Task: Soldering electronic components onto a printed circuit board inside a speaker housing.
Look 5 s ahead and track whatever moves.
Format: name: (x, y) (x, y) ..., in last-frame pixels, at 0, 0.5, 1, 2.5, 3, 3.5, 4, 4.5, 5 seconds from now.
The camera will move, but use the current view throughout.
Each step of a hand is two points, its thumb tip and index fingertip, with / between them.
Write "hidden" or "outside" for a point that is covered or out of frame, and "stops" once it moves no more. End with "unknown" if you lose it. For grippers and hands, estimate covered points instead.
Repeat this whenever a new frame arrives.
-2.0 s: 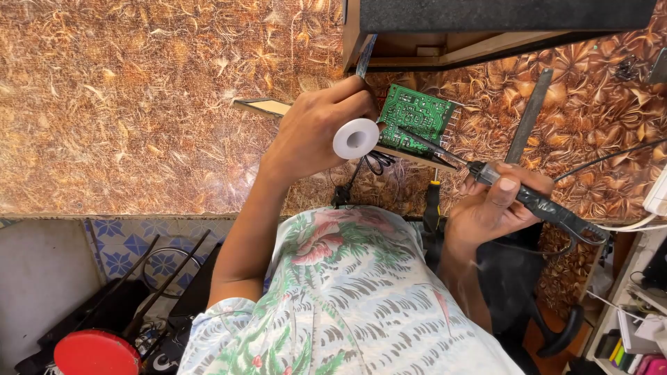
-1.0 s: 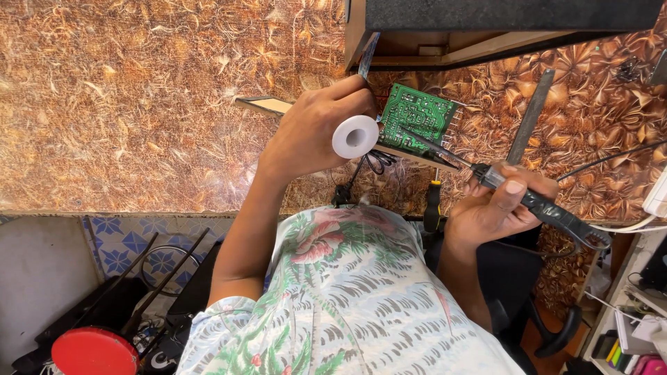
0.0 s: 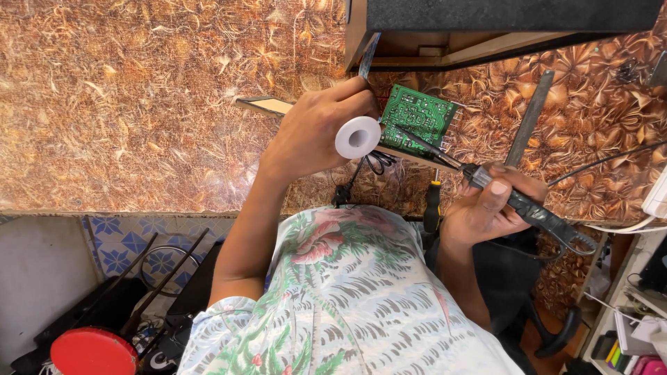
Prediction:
soldering iron with black taped handle: (492, 183) (487, 189) (489, 188) (494, 182) (491, 186) (467, 209) (460, 215) (459, 214) (476, 216)
right hand: (505, 185)/(500, 182) (497, 191)/(501, 188) (500, 190)/(501, 187) (508, 182)/(507, 182) (501, 187)/(503, 186) (454, 210)/(462, 199) (446, 220)/(453, 204) (445, 217)/(452, 203) (464, 227)/(475, 210)

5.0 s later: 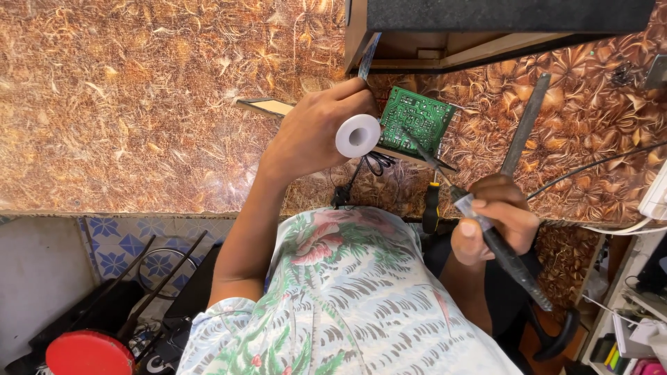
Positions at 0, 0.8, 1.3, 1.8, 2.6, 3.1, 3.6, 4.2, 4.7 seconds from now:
soldering iron with black taped handle: (474, 216) (487, 203) (474, 212) (468, 211) (465, 211) (466, 211) (470, 215) (465, 213) (472, 213)
right hand: (462, 227)/(473, 210) (493, 206)/(503, 197) (463, 219)/(472, 203) (458, 218)/(463, 201) (455, 216)/(461, 200) (457, 215)/(462, 201) (458, 219)/(462, 203) (453, 217)/(458, 202) (460, 222)/(467, 204)

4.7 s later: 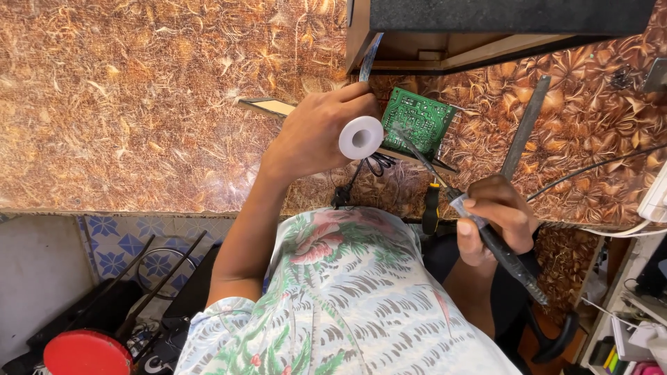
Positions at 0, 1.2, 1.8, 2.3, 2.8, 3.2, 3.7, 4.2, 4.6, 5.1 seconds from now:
soldering iron with black taped handle: (472, 215) (510, 200) (502, 189) (496, 188) (491, 191) (488, 192) (501, 193) (489, 193) stops
white spool of solder wire: (361, 138) (375, 145) (374, 141) (375, 139) (375, 138) (376, 138) (373, 137) stops
left hand: (368, 141)/(372, 122) (384, 131)/(383, 128) (379, 138)/(381, 122) (377, 134)/(383, 117) (379, 135)/(383, 116) (378, 137)/(385, 117) (376, 137)/(383, 118) stops
right hand: (460, 222)/(467, 205) (526, 202)/(534, 199) (522, 183)/(521, 189) (514, 183)/(515, 187) (504, 190)/(510, 191) (504, 193)/(509, 194) (521, 192)/(522, 192) (503, 191)/(510, 193) stops

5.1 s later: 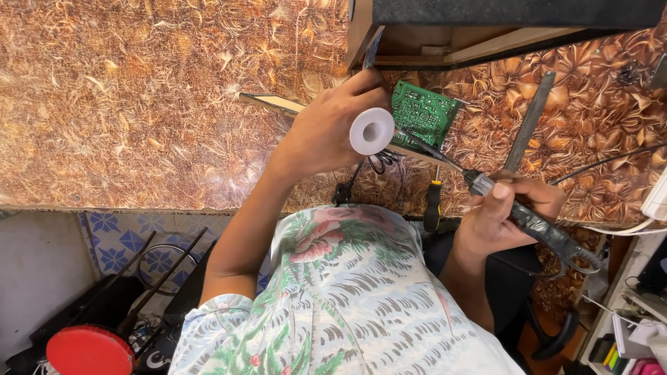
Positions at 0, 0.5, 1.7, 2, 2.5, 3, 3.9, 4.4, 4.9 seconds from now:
soldering iron with black taped handle: (493, 192) (513, 190) (501, 193) (501, 191) (501, 188) (509, 189) (514, 191) (491, 200) (490, 198)
right hand: (510, 190)/(512, 192) (535, 185)/(533, 190) (518, 192)/(525, 193) (518, 189)/(523, 192) (519, 186)/(522, 188) (527, 186)/(532, 191) (518, 195)/(537, 192) (484, 207)/(493, 203) (482, 203)/(490, 200)

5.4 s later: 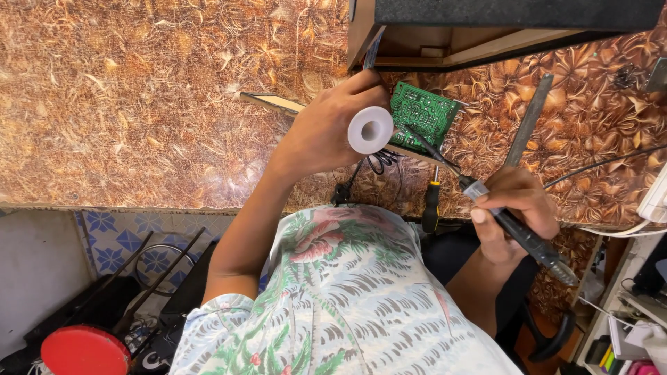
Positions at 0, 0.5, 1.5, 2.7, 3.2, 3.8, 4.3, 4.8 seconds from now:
soldering iron with black taped handle: (487, 201) (481, 205) (503, 189) (500, 186) (496, 190) (493, 193) (496, 189) (499, 187)
right hand: (474, 206)/(483, 202) (467, 212)/(470, 207) (512, 194)/(518, 183) (513, 182)/(516, 183) (507, 190)/(509, 183) (506, 204)/(502, 186) (507, 185)/(512, 183) (512, 184)/(513, 183)

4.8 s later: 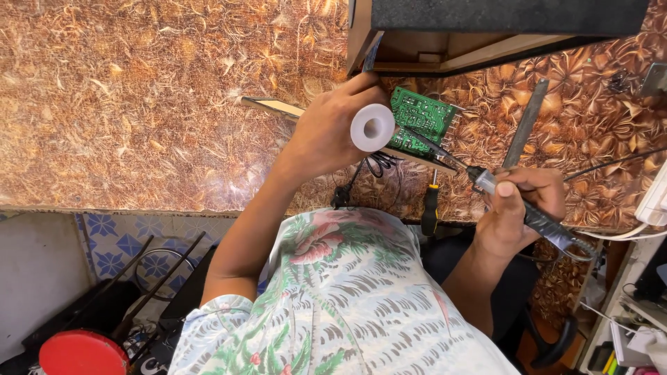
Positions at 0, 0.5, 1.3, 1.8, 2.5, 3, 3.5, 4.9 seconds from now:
soldering iron with black taped handle: (496, 189) (507, 194) (496, 189) (497, 188) (609, 158) (537, 169) (515, 162) (544, 181)
white spool of solder wire: (372, 127) (381, 125) (382, 124) (378, 119) (334, 104) (262, 110) (248, 117) (378, 127)
left hand: (385, 135)/(384, 116) (379, 136)/(392, 107) (379, 137)/(393, 104) (385, 130)/(391, 106) (380, 127)/(356, 110) (310, 118)/(287, 110) (299, 129)/(274, 113) (386, 134)/(390, 115)
right hand: (509, 185)/(511, 185) (523, 189)/(521, 188) (509, 183)/(510, 182) (511, 182)/(510, 182) (624, 181)/(624, 161) (545, 177)/(525, 186) (519, 172)/(517, 166) (561, 186)/(549, 181)

